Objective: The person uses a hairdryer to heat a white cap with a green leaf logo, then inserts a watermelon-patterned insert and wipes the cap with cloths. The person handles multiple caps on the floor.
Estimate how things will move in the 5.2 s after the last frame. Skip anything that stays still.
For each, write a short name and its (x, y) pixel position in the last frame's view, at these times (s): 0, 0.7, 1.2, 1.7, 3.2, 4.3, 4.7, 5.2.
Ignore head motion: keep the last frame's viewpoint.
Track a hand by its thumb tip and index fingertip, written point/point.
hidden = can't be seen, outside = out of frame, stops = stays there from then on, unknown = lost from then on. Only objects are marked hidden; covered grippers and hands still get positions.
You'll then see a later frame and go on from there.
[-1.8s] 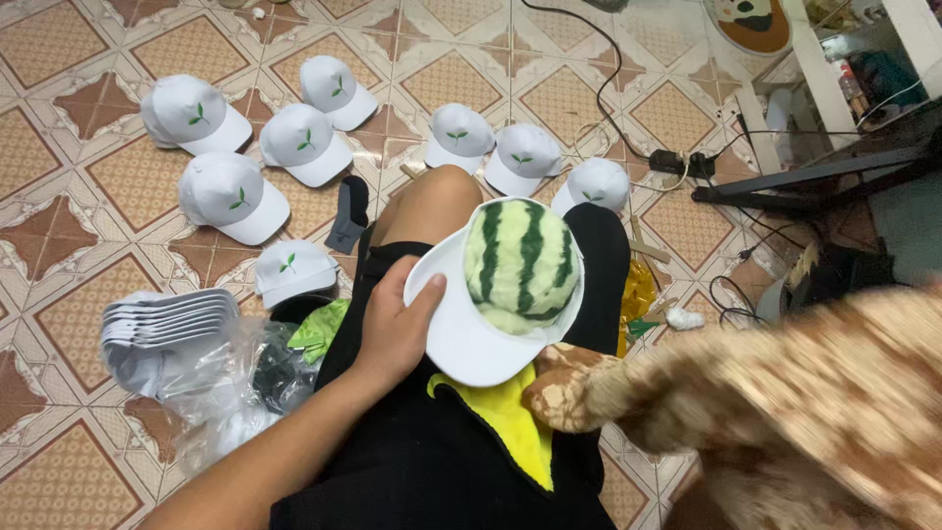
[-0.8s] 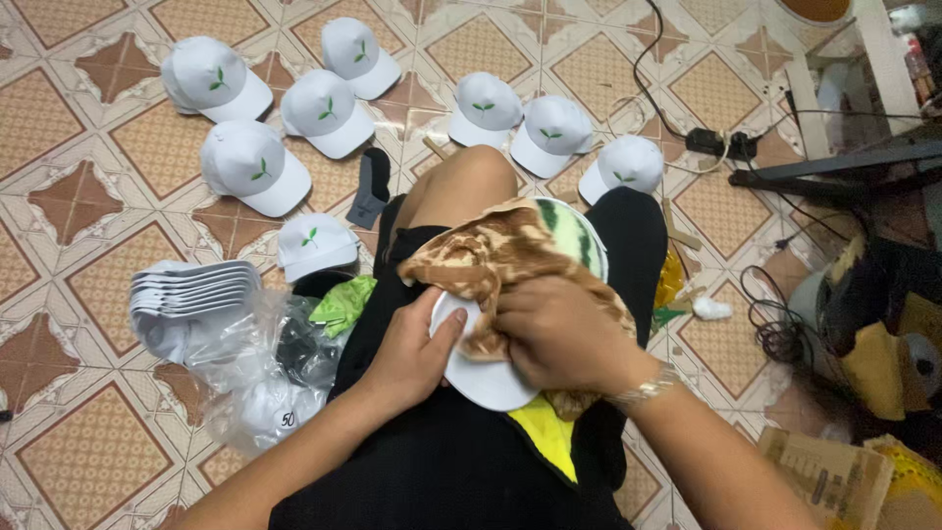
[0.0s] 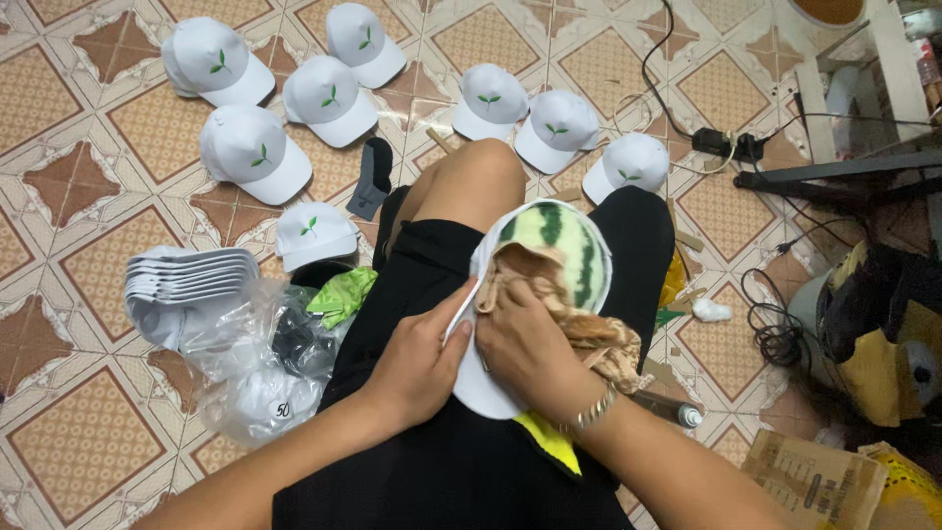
white cap with green leaf logo: (515, 312) (519, 313) (507, 311) (509, 315) (493, 314) (492, 317) (488, 320) (495, 299)
watermelon-patterned plush insert: (556, 253) (554, 255) (556, 253) (550, 261) (550, 289) (586, 252) (560, 267) (556, 274)
brown patterned cloth: (552, 312) (559, 321) (522, 299) (563, 332) (493, 298) (528, 345) (513, 364) (514, 332)
left hand: (465, 326)/(474, 275) (462, 326)/(471, 275) (457, 330)/(447, 281) (470, 364)/(479, 324) (454, 350)/(456, 311) (486, 257)/(480, 251) (477, 266)/(476, 263) (466, 344)/(463, 329)
right hand: (490, 336)/(497, 328) (493, 337)/(486, 293) (514, 367)/(509, 331) (492, 342)/(490, 327) (496, 384)/(489, 374) (500, 286)/(503, 262) (489, 317)/(481, 305) (551, 394)/(569, 360)

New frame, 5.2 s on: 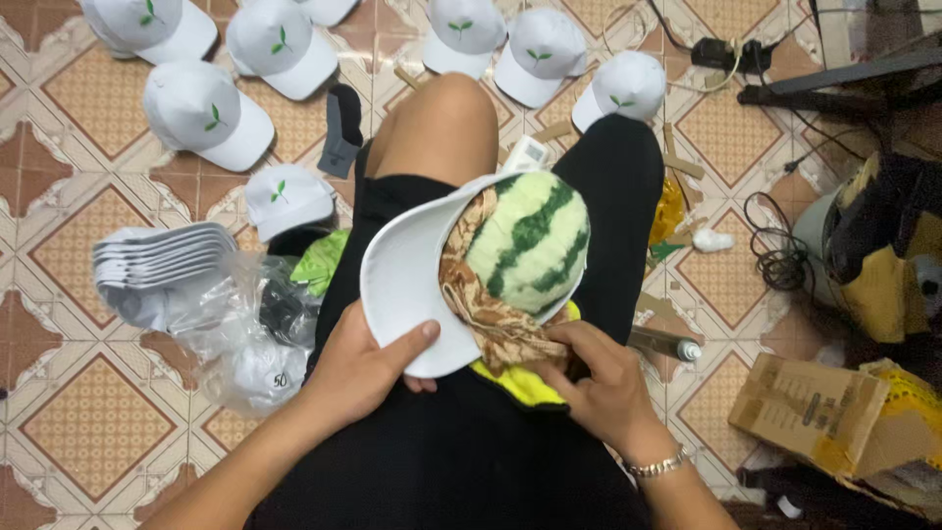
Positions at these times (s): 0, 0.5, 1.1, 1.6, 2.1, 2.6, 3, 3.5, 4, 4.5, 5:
white cap with green leaf logo: (464, 274) (466, 281) (467, 264) (452, 230) (470, 305) (444, 326) (450, 317) (443, 325) (439, 322) (458, 320) (453, 316)
watermelon-patterned plush insert: (528, 241) (531, 251) (529, 234) (519, 212) (538, 289) (540, 248) (518, 250) (524, 250) hidden hidden hidden
brown patterned cloth: (489, 306) (468, 286) (468, 264) (465, 255) (483, 325) hidden hidden hidden hidden hidden hidden
yellow cloth with dark trim: (527, 380) (527, 380) (527, 380) (555, 366) (698, 207) (480, 319) (513, 318) (512, 323) (495, 325) (533, 290) (512, 286)
left hand: (435, 327)/(433, 309) (426, 318)/(429, 308) (426, 297)/(424, 279) (410, 265)/(408, 240) (430, 342)/(435, 296) (412, 313)/(433, 302) (419, 327)/(439, 290) (420, 339)/(438, 281) (418, 336)/(424, 273) (425, 332)/(444, 289) (424, 331)/(437, 301)
right hand: (531, 368)/(549, 331) (500, 350)/(492, 338) (492, 329)/(489, 313) (617, 371)/(599, 349) (683, 223)/(699, 207) (453, 352)/(447, 289) (458, 330)/(474, 289) (477, 339)/(458, 296) (464, 308)/(481, 280) (467, 339)/(468, 330) (483, 379)/(471, 366)

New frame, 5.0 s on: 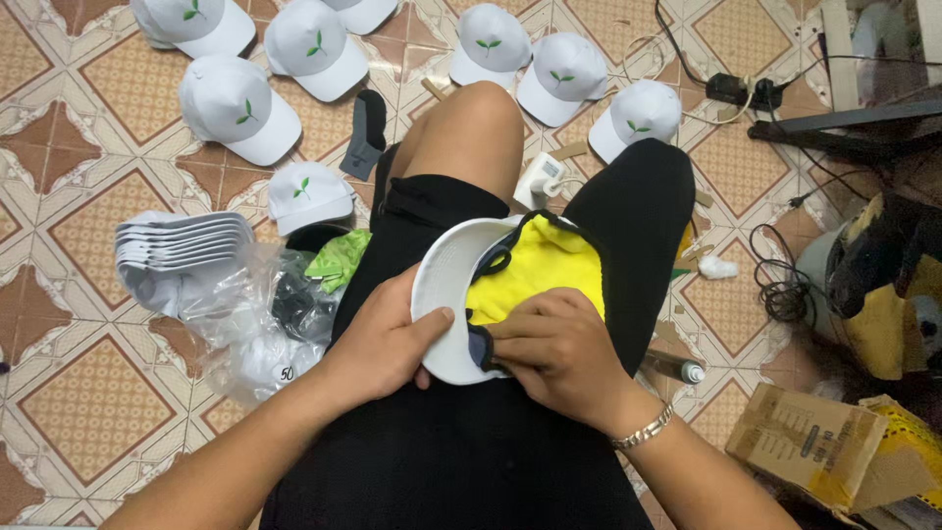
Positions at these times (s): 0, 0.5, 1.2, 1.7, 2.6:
white cap with green leaf logo: (478, 300) (491, 316) (510, 361) (543, 363) (548, 220)
yellow cloth with dark trim: (537, 277) (554, 283) hidden hidden (554, 262)
left hand: (450, 312)/(463, 285) (466, 337)/(478, 288) (483, 331)/(463, 239) (512, 310)/(500, 247) (577, 339)/(607, 314)
right hand: (501, 365)/(491, 351) (508, 381)/(511, 377) (529, 366)/(582, 277) (575, 312)/(600, 271) (610, 312)/(602, 275)

